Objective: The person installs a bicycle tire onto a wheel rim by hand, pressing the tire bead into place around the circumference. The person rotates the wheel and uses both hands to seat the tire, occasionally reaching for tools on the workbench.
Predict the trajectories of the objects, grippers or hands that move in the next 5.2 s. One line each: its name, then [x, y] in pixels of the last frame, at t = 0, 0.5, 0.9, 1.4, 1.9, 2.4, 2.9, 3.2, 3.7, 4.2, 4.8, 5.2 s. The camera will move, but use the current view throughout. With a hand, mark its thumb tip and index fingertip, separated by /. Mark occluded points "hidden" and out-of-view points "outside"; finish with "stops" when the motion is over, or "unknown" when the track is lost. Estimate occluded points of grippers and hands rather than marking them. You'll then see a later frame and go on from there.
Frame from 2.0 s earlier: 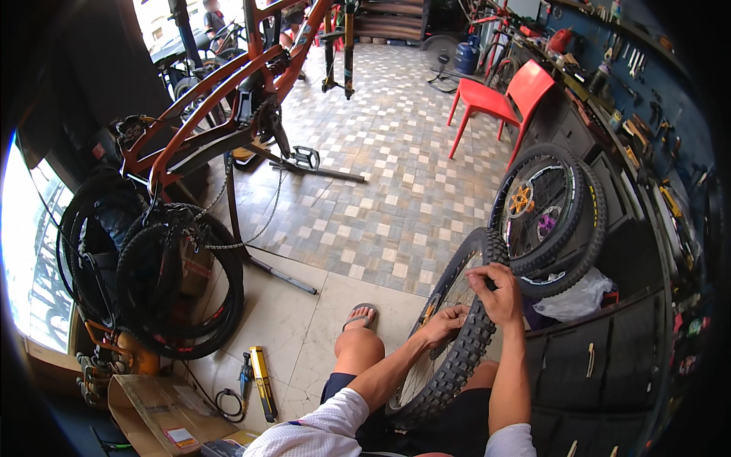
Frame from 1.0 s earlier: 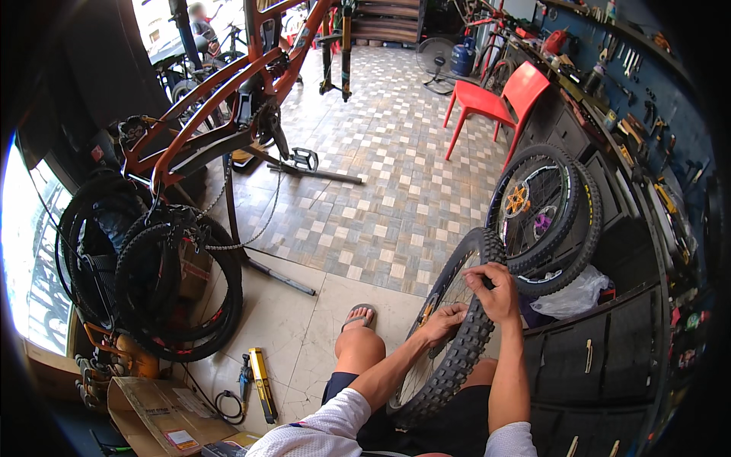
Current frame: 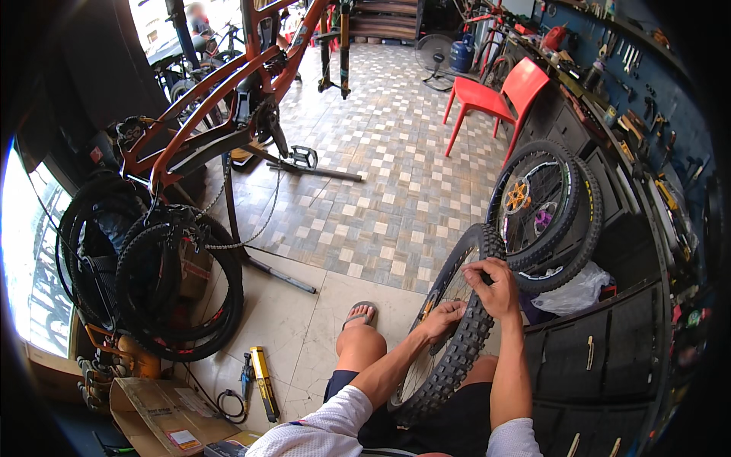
bicycle wheel with knobby black tire and gold hub: [445, 326] [448, 327] [442, 341] [444, 356] [439, 354] [433, 338] [451, 334] [456, 332] [457, 333] [456, 334] [442, 326] [435, 319]
left hand: [465, 307]/[474, 310] [447, 286]/[451, 297] [454, 261]/[452, 273] [422, 266]/[424, 280] [470, 354]/[444, 302] [457, 313]/[436, 267] [475, 298]/[460, 253] [473, 293]/[459, 249] [477, 294]/[462, 248] [477, 295]/[462, 251] [469, 294]/[455, 249] [451, 290]/[440, 247]
right hand: [466, 273]/[467, 270] [466, 275]/[468, 266] [454, 281]/[460, 268] [465, 283]/[470, 280] [496, 264]/[490, 261] [511, 288]/[503, 307] [649, 323]/[646, 316] [675, 367]/[676, 361] [668, 381]/[672, 370] [669, 377]/[672, 373] unknown

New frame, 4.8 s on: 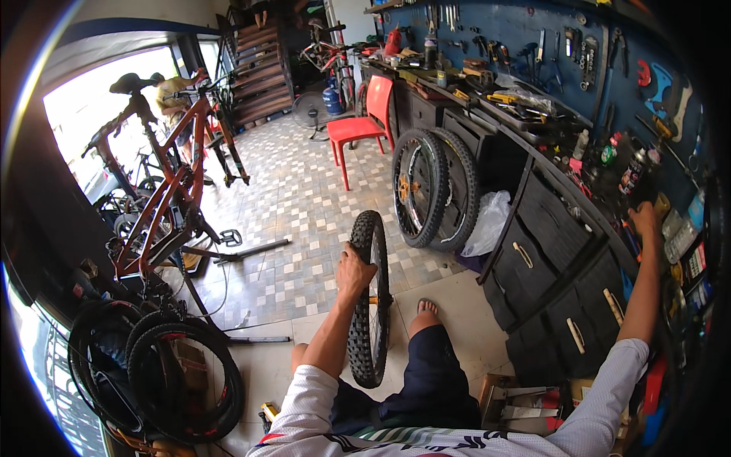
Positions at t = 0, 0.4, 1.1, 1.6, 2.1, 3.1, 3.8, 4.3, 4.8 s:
bicycle wheel with knobby black tire and gold hub: [369, 299] [364, 298] [353, 299] [342, 301] [344, 301] [347, 302] [379, 294] [386, 293] [371, 300]
small metal valve tool: hidden hidden [422, 201] [338, 297] [323, 305] hidden [626, 219] hidden hidden
left hand: [374, 267]/[347, 243] [360, 271]/[339, 248] [335, 273]/[314, 270] [314, 285]/[295, 283] [302, 272]/[297, 288] [309, 278]/[307, 293] [373, 253]/[351, 244] [391, 252]/[368, 243] [367, 272]/[344, 266]
right hand: [632, 207]/[640, 211] [629, 202]/[635, 201] [419, 207]/[420, 197] [337, 302]/[334, 294] [320, 305]/[317, 301] [331, 295]/[327, 294] [618, 213]/[621, 207] [653, 281]/[657, 281] [458, 261]/[458, 254]

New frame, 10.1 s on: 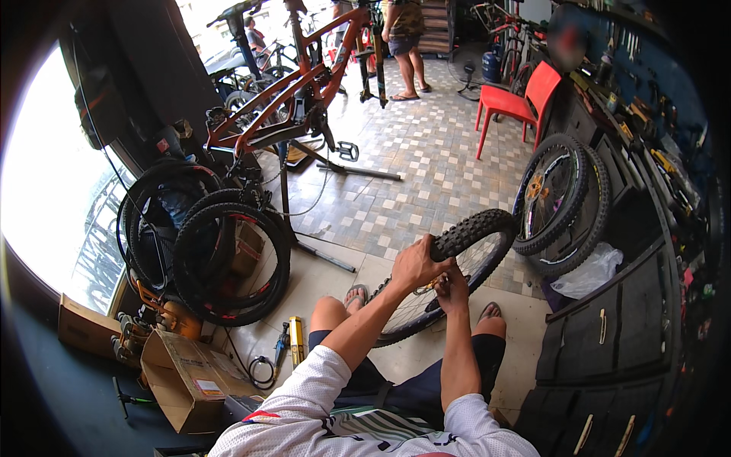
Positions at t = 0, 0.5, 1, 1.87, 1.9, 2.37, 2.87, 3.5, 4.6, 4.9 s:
left hand: [451, 260]/[431, 244] [452, 259]/[432, 243] [453, 259]/[433, 243] [453, 259]/[431, 242] [453, 259]/[431, 242] [459, 259]/[434, 268] [450, 262]/[434, 265] stops
right hand: [448, 263]/[447, 259] [446, 262]/[448, 257] [455, 256]/[450, 257] [454, 253]/[453, 260] [453, 254]/[452, 261] [456, 254]/[444, 262] [448, 260]/[446, 266] [444, 263]/[441, 259] [448, 267]/[441, 257] [435, 274]/[437, 256]

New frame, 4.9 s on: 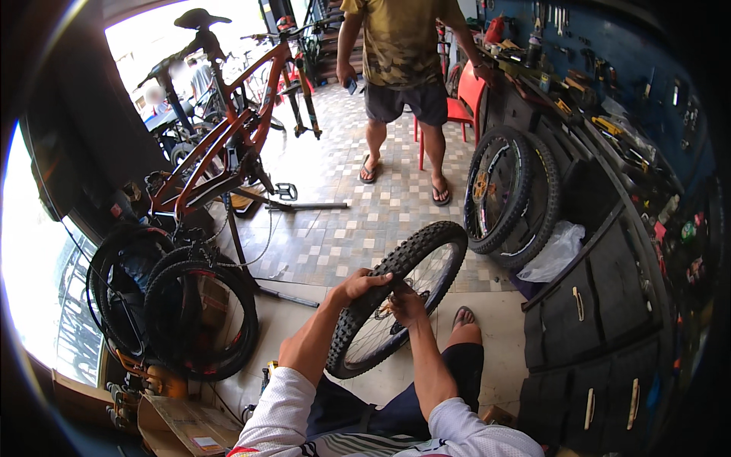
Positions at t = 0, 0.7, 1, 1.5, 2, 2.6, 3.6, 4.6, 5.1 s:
left hand: [391, 274]/[384, 284] [387, 266]/[380, 276] [386, 263]/[379, 275] [378, 267]/[372, 277] [387, 266]/[377, 278] [392, 269]/[381, 278] stops
right hand: [389, 296]/[388, 278] [390, 281]/[397, 278] [393, 279]/[392, 279] [387, 279]/[384, 281] [384, 277]/[388, 273] [393, 288]/[391, 275] [395, 281]/[392, 274] [402, 278]/[398, 274] [388, 282]/[385, 279]

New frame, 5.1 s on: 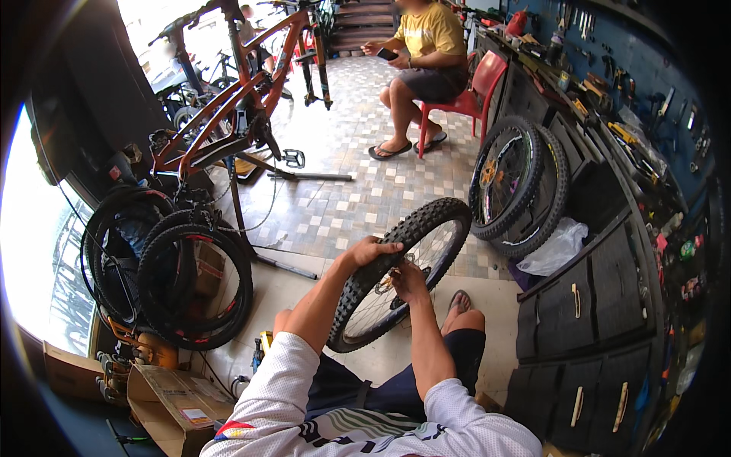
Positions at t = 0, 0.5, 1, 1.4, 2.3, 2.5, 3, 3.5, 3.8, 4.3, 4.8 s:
small metal valve tool: hidden hidden hidden hidden hidden hidden hidden hidden [413, 265] [414, 285] [417, 289]
right hand: [398, 257]/[394, 254] [413, 255]/[408, 250] [402, 258]/[401, 253] [413, 255]/[407, 252] [412, 254]/[405, 251] [410, 254]/[404, 248] [406, 252]/[402, 246] [406, 257]/[402, 251] [416, 267]/[409, 260] [417, 286]/[412, 282] [421, 290]/[418, 287]

